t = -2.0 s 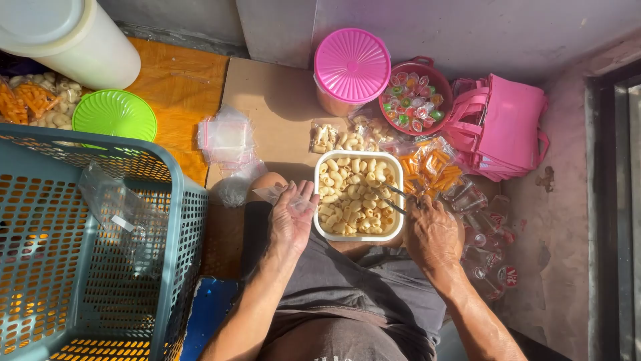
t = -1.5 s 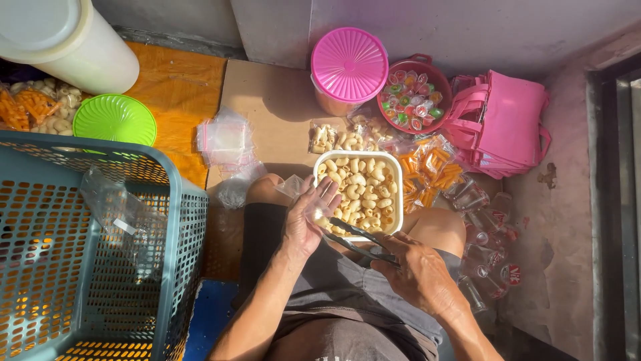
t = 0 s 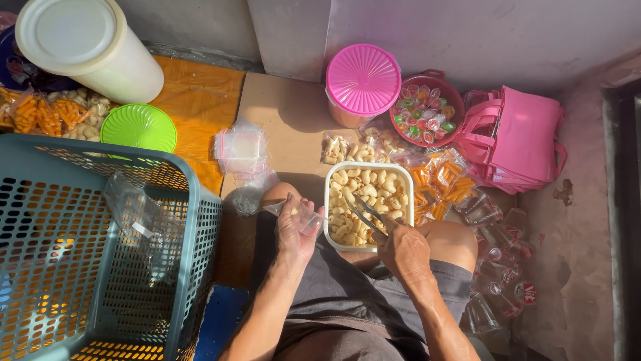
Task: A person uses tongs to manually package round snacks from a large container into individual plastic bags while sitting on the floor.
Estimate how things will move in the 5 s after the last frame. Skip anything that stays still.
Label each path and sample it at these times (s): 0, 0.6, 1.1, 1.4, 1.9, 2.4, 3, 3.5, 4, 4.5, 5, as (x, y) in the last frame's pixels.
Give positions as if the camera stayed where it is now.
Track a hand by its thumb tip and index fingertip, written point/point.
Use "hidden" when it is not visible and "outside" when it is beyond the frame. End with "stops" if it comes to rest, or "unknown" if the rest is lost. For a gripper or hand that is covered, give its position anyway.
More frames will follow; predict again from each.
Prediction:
black metal tongs: (370, 217) (347, 242) (396, 226) (393, 200) (384, 206) (385, 245) (366, 246) (357, 250) (355, 251) (354, 255) (354, 257)
small clear plastic snack bag: (293, 212) (324, 219) (300, 213) (302, 217) (305, 215) (312, 209) (313, 210) (313, 209) (315, 211) stops
left hand: (293, 193)/(296, 202) (337, 212)/(339, 207) (306, 201)/(307, 202) (307, 206)/(310, 206) (307, 205)/(311, 205) (312, 192)/(317, 194) (318, 199)/(317, 198) (330, 209)/(329, 197) (329, 213)/(318, 192) (324, 214)/(324, 194) (303, 205)/(318, 193)
right hand: (373, 233)/(382, 220) (354, 263)/(357, 229) (403, 244)/(408, 220) (412, 212)/(412, 209) (398, 219)/(407, 215) (389, 270)/(395, 247) (371, 272)/(380, 243) (362, 274)/(368, 248) (361, 275)/(366, 246) (361, 278)/(364, 248) (357, 274)/(361, 254)

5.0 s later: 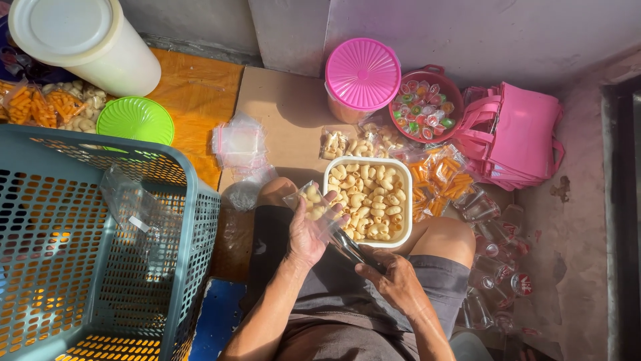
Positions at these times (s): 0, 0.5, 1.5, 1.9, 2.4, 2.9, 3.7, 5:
black metal tongs: (353, 250) (352, 246) (349, 243) (348, 239) (357, 234) (379, 215) (376, 239) (352, 241)
small clear plastic snack bag: (316, 208) (317, 208) (314, 214) (318, 212) (326, 207) (290, 202) (300, 197) (322, 202)
left hand: (301, 197)/(316, 186) (306, 197)/(320, 187) (320, 206)/(321, 203) (328, 207)/(333, 202) (333, 197)/(345, 196) (292, 187)/(297, 186) (270, 195)/(294, 181) (327, 205)/(330, 189)
right hand: (356, 266)/(360, 247) (360, 262)/(364, 238) (368, 260)/(366, 233) (362, 262)/(367, 233) (372, 254)/(375, 227) (397, 238)/(399, 211) (388, 260)/(388, 230) (362, 261)/(367, 234)

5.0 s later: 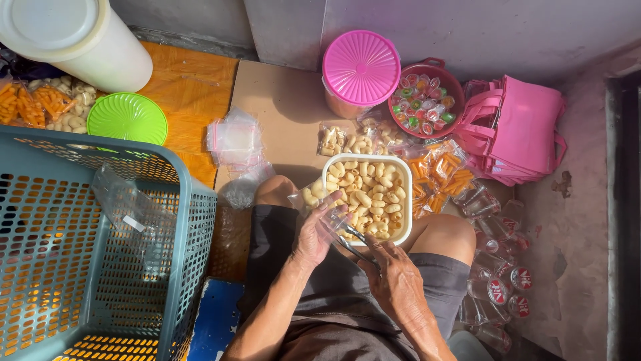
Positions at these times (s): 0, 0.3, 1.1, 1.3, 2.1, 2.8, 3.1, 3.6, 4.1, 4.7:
black metal tongs: (352, 242) (351, 241) (348, 240) (347, 237) (349, 239) (352, 243) (352, 244) (353, 241) (390, 231) (382, 228)
small clear plastic snack bag: (320, 203) (320, 206) (317, 203) (318, 202) (319, 205) (322, 207) (323, 208) (326, 208) (292, 200) (298, 205)
left hand: (326, 205)/(328, 188) (305, 196)/(318, 183) (316, 199)/(324, 191) (319, 201)/(324, 187) (316, 204)/(326, 192) (323, 202)/(330, 193) (325, 202)/(331, 193) (326, 204)/(333, 196) (298, 197)/(298, 184) (289, 187)/(295, 190)
right hand: (362, 263)/(367, 235) (361, 261)/(362, 235) (359, 261)/(362, 235) (358, 259)/(363, 232) (352, 257)/(354, 232) (361, 261)/(361, 238) (358, 261)/(360, 237) (354, 255)/(356, 231) (399, 255)/(405, 225) (406, 249)/(406, 222)

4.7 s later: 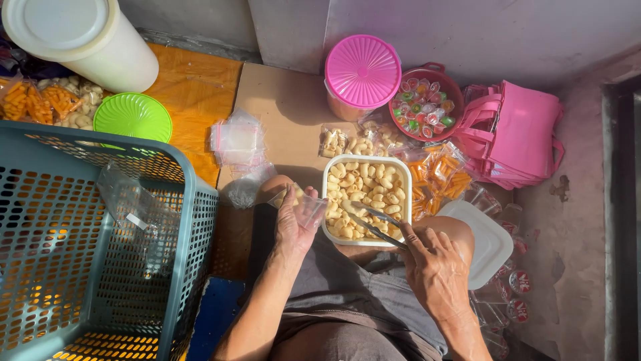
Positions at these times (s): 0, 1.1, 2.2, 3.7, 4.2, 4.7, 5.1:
black metal tongs: (381, 226) (357, 242) (378, 233) (356, 235) (355, 237) (350, 242) (350, 242)
small clear plastic snack bag: (298, 204) (312, 204) (297, 200) (314, 209) (309, 204) stops
left hand: (290, 185)/(296, 189) (310, 196)/(313, 186) (307, 195)/(302, 182) (317, 201)/(319, 189) (324, 203)/(318, 184) (315, 203)/(308, 187) (320, 206)/(312, 186)
right hand: (404, 246)/(404, 219) (367, 260)/(369, 230) (393, 254)/(394, 229) (368, 261)/(372, 227) (357, 262)/(371, 232) (361, 261)/(363, 234) (358, 264)/(363, 235)

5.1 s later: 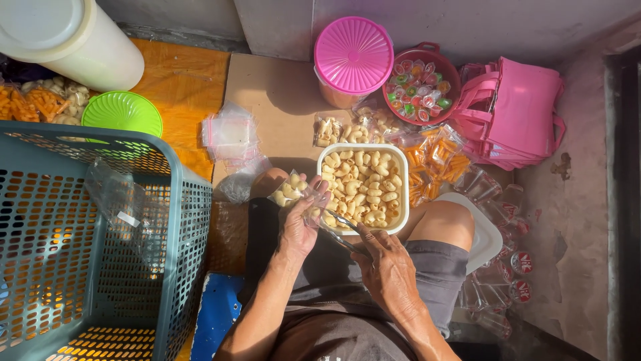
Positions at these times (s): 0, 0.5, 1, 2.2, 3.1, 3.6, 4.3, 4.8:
black metal tongs: (346, 233) (346, 232) (350, 233) (371, 210) (374, 235) (359, 226) stops
small clear plastic snack bag: (299, 198) (302, 197) (301, 194) (284, 200) (289, 197) (298, 201) (295, 198) (302, 199)
left hand: (314, 197)/(306, 178) (309, 196)/(306, 177) (309, 195)/(308, 174) (294, 194)/(289, 181) (301, 192)/(294, 179) (312, 197)/(298, 182) (315, 193)/(297, 178) (322, 197)/(307, 179)
right hand: (355, 254)/(359, 225) (358, 256)/(365, 228) (363, 257)/(367, 230) (383, 230)/(382, 205) (388, 257)/(385, 229) (375, 248)/(377, 220) (379, 253)/(378, 224) (375, 247)/(372, 225)

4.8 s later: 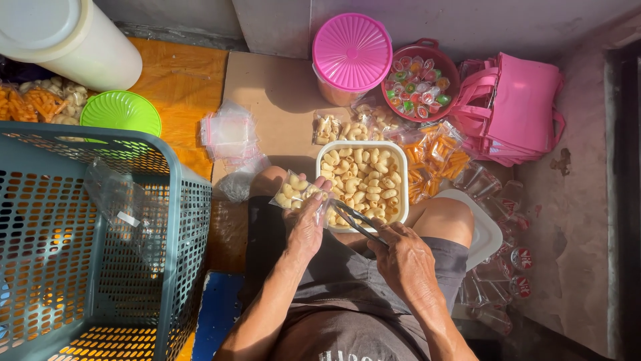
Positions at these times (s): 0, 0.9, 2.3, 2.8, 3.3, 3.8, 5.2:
black metal tongs: (359, 223) (354, 224) (374, 198) (381, 205) (365, 217) (366, 219) (361, 219)
small clear plastic snack bag: (301, 197) (302, 195) (290, 193) (298, 195) (313, 200) (312, 198) (308, 197)
left hand: (321, 194)/(305, 177) (314, 192)/(308, 176) (303, 191)/(299, 177) (303, 186)/(305, 179) (319, 191)/(324, 183) (315, 192)/(319, 184) (322, 197)/(319, 179)
right hand: (374, 244)/(371, 222) (366, 244)/(366, 218) (401, 199)/(390, 192) (413, 216)/(402, 211) (401, 233)/(386, 224) (404, 228)/(388, 211) (392, 236)/(381, 210)

